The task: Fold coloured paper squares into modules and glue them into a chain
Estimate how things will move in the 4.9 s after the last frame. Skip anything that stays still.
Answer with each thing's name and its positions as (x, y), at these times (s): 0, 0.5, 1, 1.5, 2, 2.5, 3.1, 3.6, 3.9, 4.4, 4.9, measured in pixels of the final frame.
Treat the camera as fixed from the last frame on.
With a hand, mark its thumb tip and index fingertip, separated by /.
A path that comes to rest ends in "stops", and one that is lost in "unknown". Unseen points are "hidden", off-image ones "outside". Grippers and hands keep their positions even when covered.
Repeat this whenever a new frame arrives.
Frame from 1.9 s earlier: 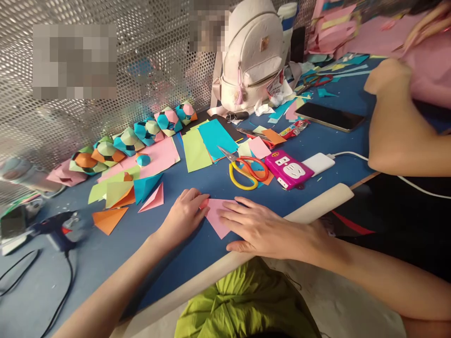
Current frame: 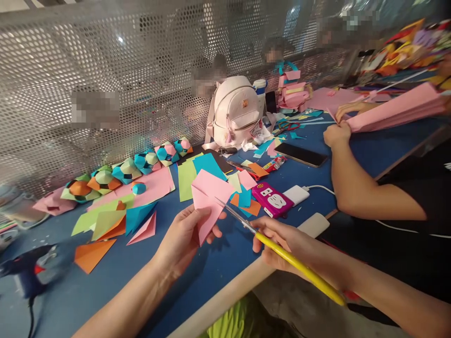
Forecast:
pink paper square: (209, 202) (210, 204) (211, 205) (212, 206) (213, 208) (216, 211) (217, 213) (220, 222) (219, 228) (221, 231) (220, 237)
yellow and red handled scissors: (275, 247) (270, 246) (270, 247) (270, 247) (271, 249) (265, 248) (263, 249) (260, 247) (260, 248) (263, 241) (264, 219)
pink rectangular paper offcut: hidden hidden hidden hidden hidden hidden hidden hidden (229, 202) (246, 242) (246, 242)
left hand: (214, 208)/(218, 211) (216, 211)/(219, 215) (217, 212)/(220, 216) (217, 213)/(220, 217) (217, 214)/(222, 218) (219, 217)/(224, 223) (222, 220)/(226, 227) (226, 224)/(229, 233) (227, 225)/(230, 235) (230, 226)/(234, 236) (229, 239)/(235, 242)
right hand: (253, 241)/(246, 234) (248, 254)/(242, 234) (249, 257)/(243, 236) (249, 253)/(245, 239) (250, 236)/(246, 241) (249, 248)/(242, 242) (243, 246)/(239, 242) (239, 257)/(238, 245) (237, 260)/(241, 247) (239, 238)/(246, 239) (244, 221)/(246, 215)

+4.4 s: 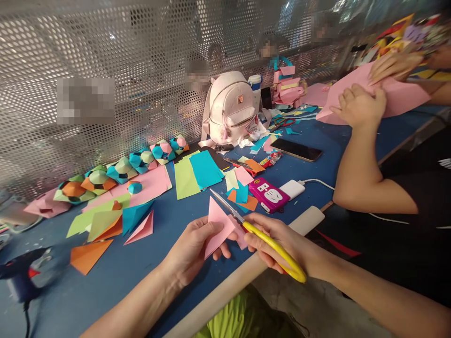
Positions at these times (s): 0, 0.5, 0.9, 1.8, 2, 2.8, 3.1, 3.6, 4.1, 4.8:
pink paper square: (218, 227) (217, 233) (241, 208) (191, 210) (178, 219) (175, 199) (184, 202) (177, 203) (175, 205) (187, 221)
yellow and red handled scissors: (259, 236) (261, 213) (285, 198) (224, 190) (228, 190) (235, 188) stops
pink rectangular paper offcut: (240, 237) (240, 237) (250, 217) (245, 212) stops
left hand: (227, 222)/(231, 232) (226, 234)/(232, 237) (249, 210)/(253, 208) (196, 208)/(198, 207) (183, 216)/(184, 215) (178, 212)/(172, 201) (182, 208)/(177, 199) (170, 204)/(170, 212) (171, 206)/(171, 212) (177, 222)/(175, 230)
right hand: (235, 233)/(243, 234) (241, 216)/(243, 210) (263, 198)/(263, 188) (227, 185)/(228, 178) (221, 190)/(225, 185) (180, 203)/(191, 208) (179, 202)/(197, 206) (193, 202)/(204, 207) (221, 199)/(224, 204) (197, 216)/(205, 214)

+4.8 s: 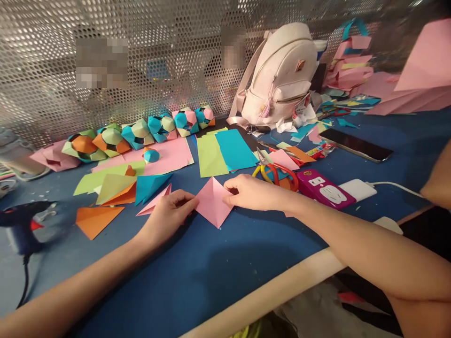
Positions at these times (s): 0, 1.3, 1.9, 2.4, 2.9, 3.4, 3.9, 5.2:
pink paper square: (214, 202) (212, 220) stops
left hand: (203, 200)/(199, 209) (191, 209)/(194, 211) (192, 208)/(195, 211) (191, 208)/(196, 210) (192, 209)/(197, 211) (191, 210)/(196, 211) (191, 209)/(196, 211) (195, 209)/(196, 212)
right hand: (227, 198)/(240, 197) (217, 213)/(216, 220) (216, 221)/(219, 225) (217, 223)/(223, 226) (216, 226)/(224, 229) (214, 232)/(223, 230) stops

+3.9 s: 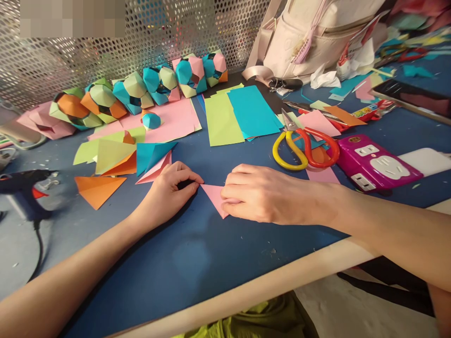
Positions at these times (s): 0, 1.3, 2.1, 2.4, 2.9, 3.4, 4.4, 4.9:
left hand: (197, 182)/(204, 184) (202, 182)/(204, 185) (199, 179)/(200, 184) (205, 193)/(212, 194) (220, 210)/(222, 213) (221, 212)/(222, 220) (215, 212)/(217, 212) (219, 207)/(211, 206)
right hand: (227, 206)/(235, 209) (228, 208)/(233, 208) (241, 213)/(237, 216) (248, 214)/(236, 213) (266, 215)/(256, 218) (226, 221)/(210, 187) (235, 244)/(236, 197) (256, 223)/(264, 198)

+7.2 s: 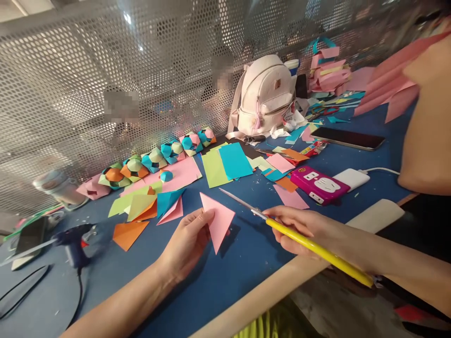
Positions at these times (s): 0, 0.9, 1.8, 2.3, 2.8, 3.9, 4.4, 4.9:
pink paper square: (218, 220) (219, 228) (219, 231) (219, 233) (222, 238) (224, 244) (216, 233) (190, 204)
yellow and red handled scissors: hidden (284, 246) (279, 249) (280, 252) (278, 255) (277, 257) (279, 232) (262, 183)
left hand: (217, 210)/(221, 218) (217, 215)/(226, 221) (219, 220)/(227, 223) (220, 220)/(229, 225) (222, 224)/(231, 231) (227, 230)/(233, 239) (217, 222)/(223, 228) (191, 198)/(193, 197)

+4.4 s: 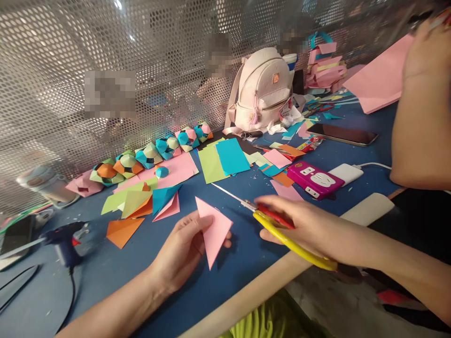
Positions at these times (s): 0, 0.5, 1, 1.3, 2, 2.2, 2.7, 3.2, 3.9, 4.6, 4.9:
pink paper square: (214, 228) (187, 200) (187, 201) (189, 201) (208, 201) (211, 198) (208, 196) (203, 196) (200, 203) (207, 207) (201, 204)
yellow and red handled scissors: (276, 225) (259, 178) (262, 176) stops
left hand: (215, 217)/(221, 222) (187, 193)/(190, 192) (188, 195)/(190, 196) (190, 198)/(192, 197) (205, 204)/(200, 213) (202, 202)/(203, 214) (199, 204)/(195, 194) (190, 197)/(191, 202) (190, 199)/(190, 203) (194, 205)/(187, 194) (193, 202)/(195, 197)
right hand: (254, 230)/(252, 209) (257, 175)/(262, 172) (221, 213)/(224, 216) (252, 157)/(257, 160) (202, 185)/(214, 191) (205, 178)/(214, 185) (207, 175)/(217, 182) (205, 180)/(209, 185) (204, 206)/(205, 202) (202, 202)/(208, 202) (202, 199)/(205, 196)

